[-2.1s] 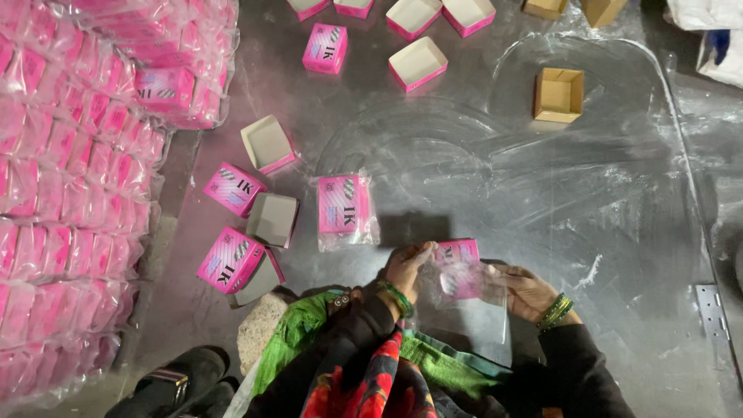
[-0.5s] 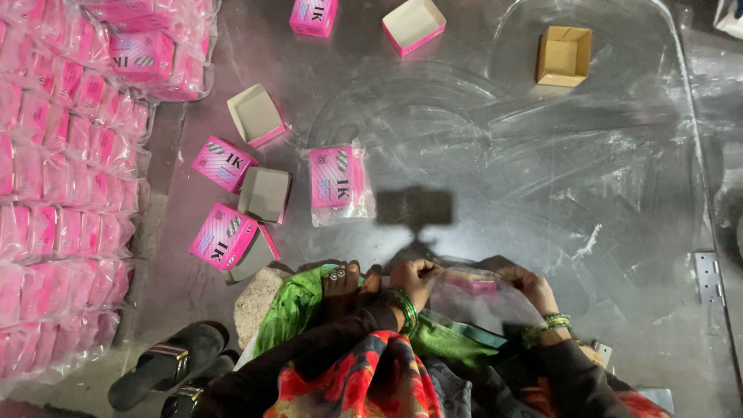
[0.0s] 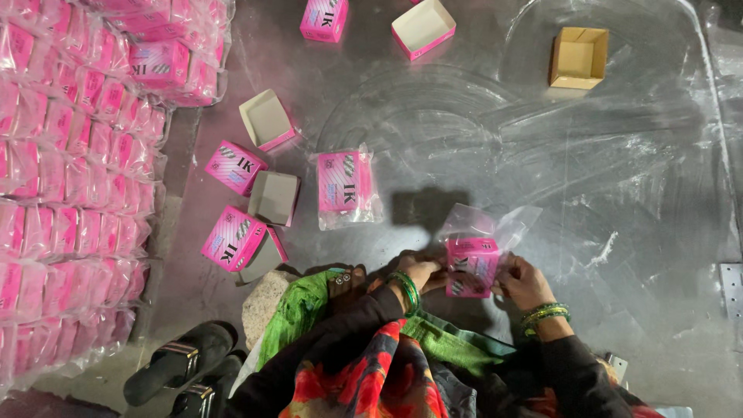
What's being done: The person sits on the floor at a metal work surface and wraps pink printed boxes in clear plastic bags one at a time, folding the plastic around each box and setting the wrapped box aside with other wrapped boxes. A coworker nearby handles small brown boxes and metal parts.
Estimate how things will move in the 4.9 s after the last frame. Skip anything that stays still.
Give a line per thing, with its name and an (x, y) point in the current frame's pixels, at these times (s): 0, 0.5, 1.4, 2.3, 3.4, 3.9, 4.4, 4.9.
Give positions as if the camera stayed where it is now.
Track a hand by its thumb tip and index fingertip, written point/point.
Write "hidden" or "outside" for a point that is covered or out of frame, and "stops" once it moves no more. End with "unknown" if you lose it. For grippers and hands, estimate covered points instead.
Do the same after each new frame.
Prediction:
closed pink IK box: (471, 267) (463, 277) (510, 248) (493, 252) (484, 241) (482, 240) (471, 228) (339, 177)
clear plastic bag: (479, 242) (468, 248) (492, 216) (486, 224) (477, 235) (478, 237) (474, 226) (344, 179)
left hand: (442, 261)/(446, 257) (435, 277)/(430, 270) (460, 233)/(452, 234) (454, 241)/(449, 240) (446, 247)/(439, 253) (488, 270)/(479, 228) (475, 248)/(451, 201) (365, 202)/(328, 162)
right hand: (498, 273)/(495, 270) (495, 283)/(491, 271) (510, 253)/(509, 253) (506, 260)/(502, 257) (487, 273)/(490, 274) (492, 280)/(494, 290) (491, 283)/(493, 275) (481, 280)/(481, 279)

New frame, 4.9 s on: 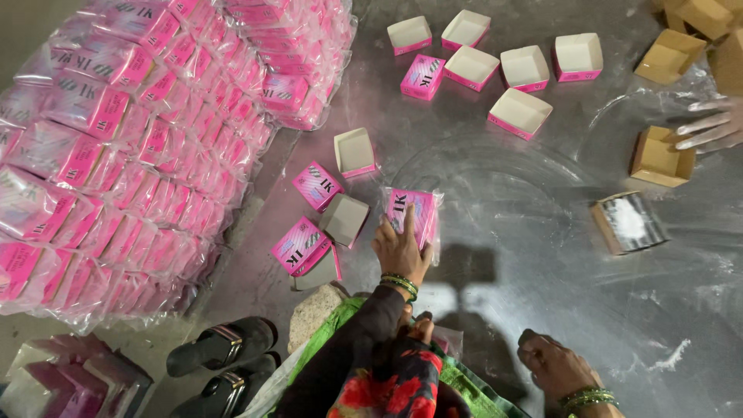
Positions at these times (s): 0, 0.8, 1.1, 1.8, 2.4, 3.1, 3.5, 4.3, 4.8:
pink IK box lid: (301, 246) (302, 233) (317, 213) (563, 355) (534, 329) (541, 324) (532, 324) (519, 323) (519, 323)
brown box of metal hinges: (628, 223) (561, 224) (528, 300) (534, 345) (534, 336) (540, 329) (531, 328) hidden hidden
left hand: (429, 245)/(406, 201) (322, 252)/(290, 213) (331, 238)/(299, 197) (540, 347)/(534, 303) (510, 313)/(521, 315) (514, 309)/(520, 315) (498, 309)/(497, 289) (477, 316)/(480, 301) (485, 337)/(492, 316)
right hand: (527, 353)/(527, 352) (534, 241)/(581, 216) (507, 331)/(547, 292) (540, 390)/(616, 350) (506, 331)/(545, 304) (508, 322)/(533, 295) (505, 304)/(537, 287) outside outside

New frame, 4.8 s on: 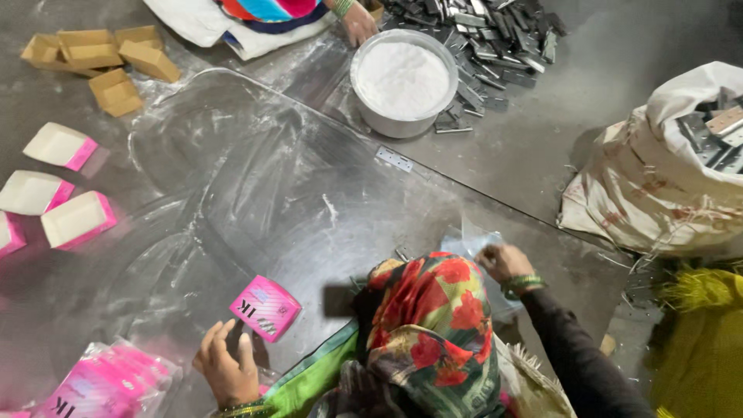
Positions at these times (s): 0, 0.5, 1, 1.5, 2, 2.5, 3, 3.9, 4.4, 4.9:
pink IK box lid: (265, 308) (265, 308) (265, 308) (265, 308) (265, 308) (265, 308) (265, 308) (276, 287) (264, 280) (273, 302)
clear plastic bag: (482, 258) (298, 322) (278, 301) (263, 302) (271, 309) (284, 309) (295, 309) (283, 287) (267, 275) (274, 296)
left hand: (245, 337)/(229, 324) (259, 321)/(246, 296) (246, 305)/(235, 298) (225, 292)/(219, 275) (242, 299)/(235, 294) (252, 308)/(252, 300) (227, 306)/(237, 318) (228, 291)/(230, 294) (221, 292)/(221, 293) (233, 321)/(236, 325)
right hand: (475, 256)/(478, 257) (275, 310)/(274, 306) (255, 280)/(253, 277) (253, 290)/(251, 282) (263, 299)/(255, 285) (264, 294)/(274, 297) (269, 261)/(282, 273) (274, 253)/(281, 247) (265, 260)/(273, 255) (271, 279)/(277, 270)

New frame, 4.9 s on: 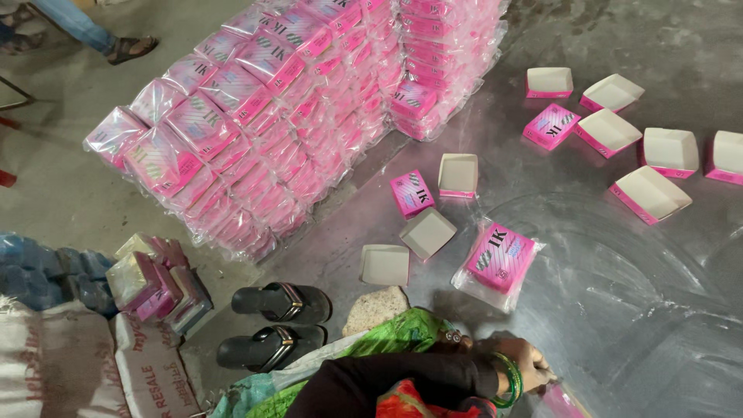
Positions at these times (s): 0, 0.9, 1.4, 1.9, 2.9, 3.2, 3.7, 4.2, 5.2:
pink IK box lid: (564, 406) (597, 382) (604, 380) (612, 377) (616, 389) (610, 390) (623, 390) (568, 277) (497, 250)
clear plastic bag: (567, 402) (601, 371) (606, 373) (611, 375) (615, 391) (610, 393) (626, 392) (572, 279) (493, 259)
left hand: (553, 376)/(543, 373) (564, 359)/(558, 358) unknown

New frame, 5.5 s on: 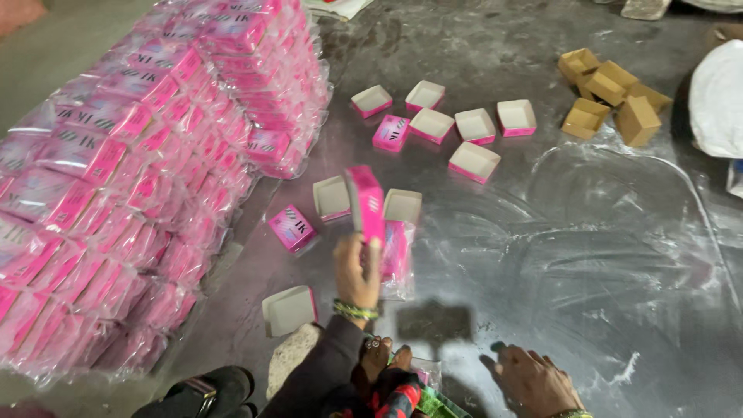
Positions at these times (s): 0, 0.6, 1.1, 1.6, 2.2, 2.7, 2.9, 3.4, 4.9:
pink IK box lid: (366, 204) (477, 337) (485, 350) (478, 361) (463, 365) (469, 361) (486, 369) (516, 347) (503, 350)
brown box of metal hinges: hidden outside outside outside (502, 283) (496, 340) stops
left hand: (376, 246)/(369, 246) (462, 376)/(477, 360) (460, 374)/(474, 354) (466, 356)/(477, 341) (460, 357)/(464, 360) (456, 358)/(471, 351) (473, 369)/(483, 361) (475, 344)/(481, 335) (472, 338)/(478, 331)
right hand: (504, 369)/(508, 348) (478, 373)/(518, 320) (485, 385)/(522, 333) (475, 384)/(511, 325) (493, 309)/(527, 266) (492, 370)/(520, 330) (474, 403)/(513, 348) (515, 379)/(538, 348) (494, 374)/(523, 327)

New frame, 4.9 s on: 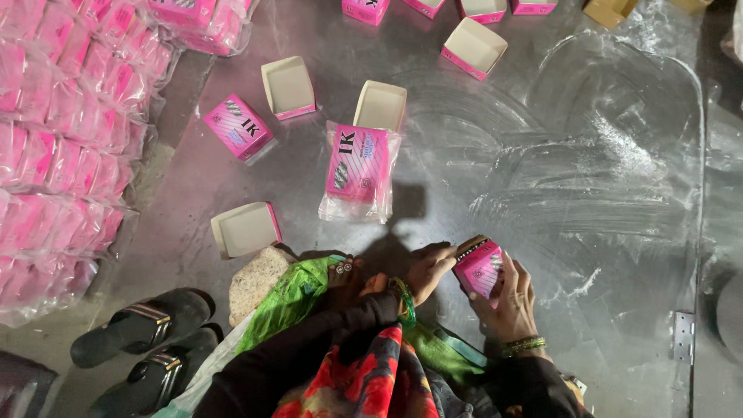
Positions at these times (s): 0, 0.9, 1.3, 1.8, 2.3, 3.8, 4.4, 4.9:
pink IK box lid: (482, 271) (479, 253) (466, 261) stops
clear plastic bag: hidden hidden hidden outside outside outside outside (508, 300)
left hand: (451, 259)/(456, 248) (446, 253)/(437, 232) (419, 262)/(418, 241) (420, 266)/(421, 245) (414, 264)/(416, 245) (413, 272)/(419, 253) (417, 278)/(424, 261) (497, 335)/(519, 275)
right hand: (471, 295)/(508, 251) (453, 234)/(484, 219) (639, 394)/(645, 383) outside outside outside outside (537, 319)/(528, 311)

